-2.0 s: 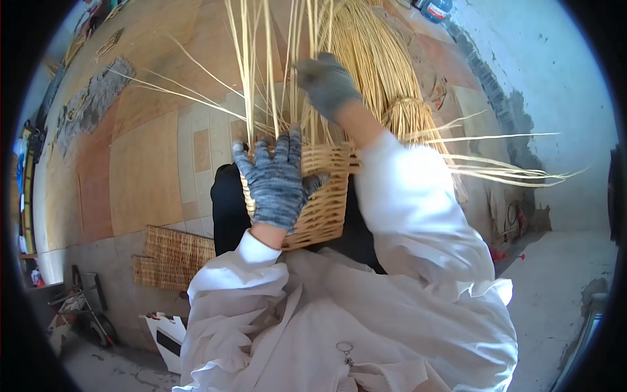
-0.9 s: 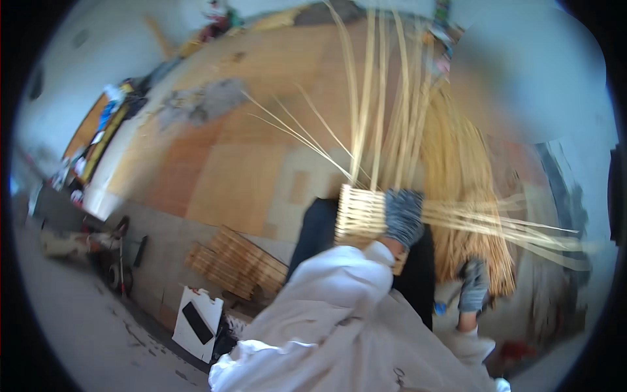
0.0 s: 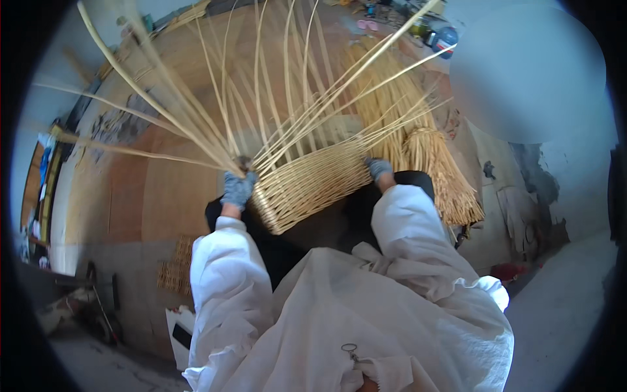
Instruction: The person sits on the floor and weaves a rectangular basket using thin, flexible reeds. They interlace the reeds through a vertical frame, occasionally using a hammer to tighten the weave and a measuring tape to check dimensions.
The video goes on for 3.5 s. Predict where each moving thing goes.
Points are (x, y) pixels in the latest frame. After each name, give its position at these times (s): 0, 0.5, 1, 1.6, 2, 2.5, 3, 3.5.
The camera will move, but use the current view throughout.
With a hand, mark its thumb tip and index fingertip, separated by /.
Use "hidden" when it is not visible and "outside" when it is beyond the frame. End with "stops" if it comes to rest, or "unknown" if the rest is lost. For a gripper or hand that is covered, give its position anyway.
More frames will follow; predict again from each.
partly woven rectangular reed basket: (312, 183) (299, 185) (304, 185) (289, 188) (271, 191) (300, 182) (285, 194) (307, 182)
left hand: (250, 175)/(248, 167) (204, 200)/(209, 193) (244, 176)/(232, 170) (250, 177)/(233, 170) (239, 168)/(230, 165) (245, 178)/(232, 172) (252, 167)/(241, 169) (255, 155)/(246, 149)
right hand: (363, 160)/(367, 162) (359, 159)/(363, 151) (303, 169)/(302, 169) (243, 164)/(243, 159) (206, 169)/(218, 163) (255, 146)/(257, 153) (255, 135)/(261, 117) (315, 130)/(306, 134)

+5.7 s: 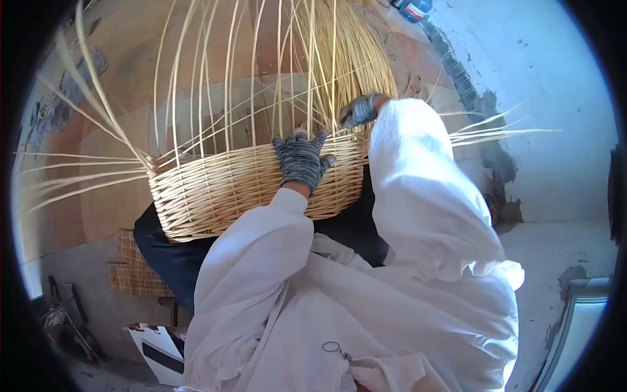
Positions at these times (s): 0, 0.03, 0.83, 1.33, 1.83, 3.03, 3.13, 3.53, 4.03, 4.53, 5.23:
partly woven rectangular reed basket: (257, 188) (266, 186) (262, 185) (262, 179) (267, 179) (249, 189) (252, 189) (250, 189) (196, 208) (215, 196) (244, 188)
left hand: (332, 159)/(319, 133) (333, 159)/(322, 132) (352, 165)/(337, 138) (353, 165)/(335, 136) (334, 169)/(321, 135) (318, 175)/(283, 139) (239, 178)/(191, 166) (176, 194)/(153, 195) (165, 187)/(160, 171) (163, 189)/(159, 172) (203, 157)/(193, 164)
right hand: (347, 130)/(344, 127) (353, 128)/(352, 126) (364, 150)/(355, 148) (373, 141)/(364, 134) (352, 149)/(349, 137) (337, 143)/(341, 141) (342, 142)/(346, 142) (343, 134)/(348, 136) (147, 168)/(158, 158) (204, 144)/(204, 144) (241, 115)/(239, 109)

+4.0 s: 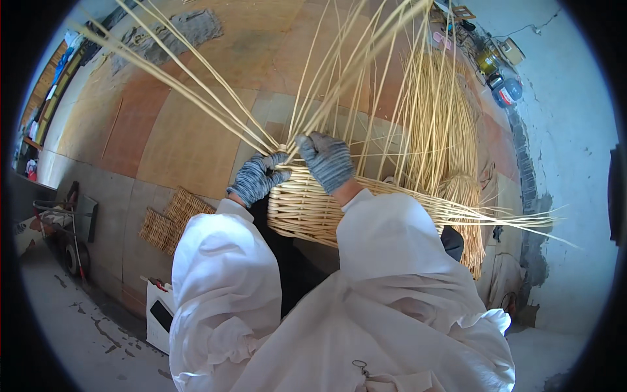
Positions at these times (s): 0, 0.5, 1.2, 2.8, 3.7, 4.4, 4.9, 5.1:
partly woven rectangular reed basket: (318, 208) (338, 205) (358, 210) (364, 210) (350, 205) (352, 210) (359, 205) (363, 207)
left hand: (289, 174)/(288, 158) (287, 175)/(288, 158) (330, 167)/(314, 168) (432, 222)/(431, 196) (291, 161)/(280, 149) (295, 158)/(281, 151) (311, 144)/(296, 149) (349, 174)/(334, 154)
right hand: (302, 150)/(311, 147) (351, 158)/(348, 158) (383, 150)/(381, 143) (445, 198)/(448, 202) (343, 148)/(336, 150) (376, 153)/(373, 148) (370, 148)/(368, 151) (360, 149)/(358, 150)

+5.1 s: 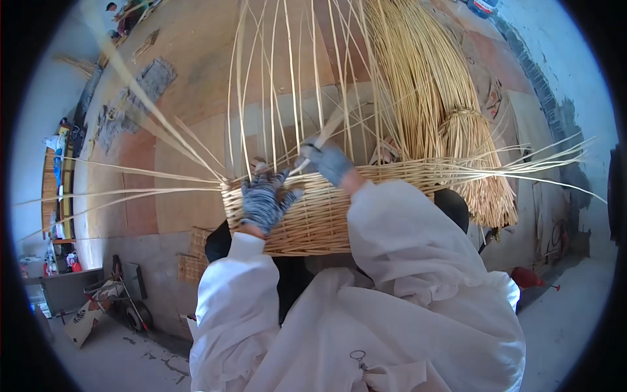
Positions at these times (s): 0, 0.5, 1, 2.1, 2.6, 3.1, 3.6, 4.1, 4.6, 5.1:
partly woven rectangular reed basket: (323, 206) (326, 206) (326, 210) (345, 210) (348, 206) (368, 210) (374, 212) (391, 210) (387, 211) (381, 213)
left hand: (292, 181)/(274, 164) (348, 186)/(329, 160) (416, 187)/(401, 159) (401, 186)/(390, 159) (384, 175)/(379, 152) (389, 174)/(385, 155) (393, 174)/(385, 154) (407, 180)/(392, 157) (405, 175)/(387, 155) (399, 176)/(385, 154)
right hand: (301, 145)/(301, 146) (362, 134)/(363, 124) (409, 126)/(408, 116) (473, 182)/(476, 162) (462, 198)/(463, 189) (495, 191)/(510, 193) (469, 190)/(474, 196) (509, 201)/(520, 199) (470, 208)/(470, 215) (471, 209)/(470, 217)

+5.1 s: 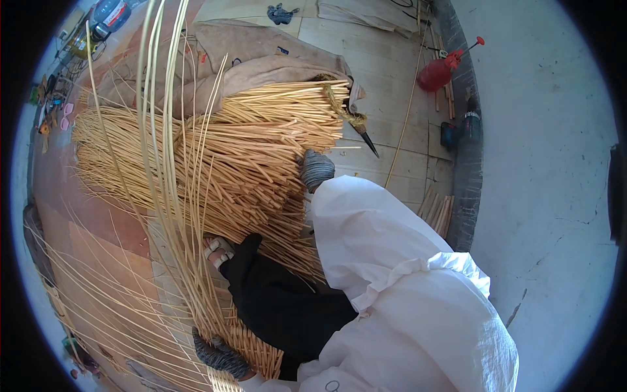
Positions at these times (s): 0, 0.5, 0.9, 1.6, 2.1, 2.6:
partly woven rectangular reed basket: (245, 358) (240, 360) (231, 364) (239, 369) (239, 368) (243, 363)
left hand: (212, 335)/(194, 330) (212, 334)/(194, 330) (221, 333)/(199, 331) (243, 327)/(208, 322) (275, 345)/(235, 340) (278, 339)/(242, 335)
right hand: (298, 160)/(309, 161) (298, 153)/(310, 156) (305, 150)/(313, 150) (335, 191)/(336, 180) (222, 266)/(225, 254) (232, 259)/(235, 246)

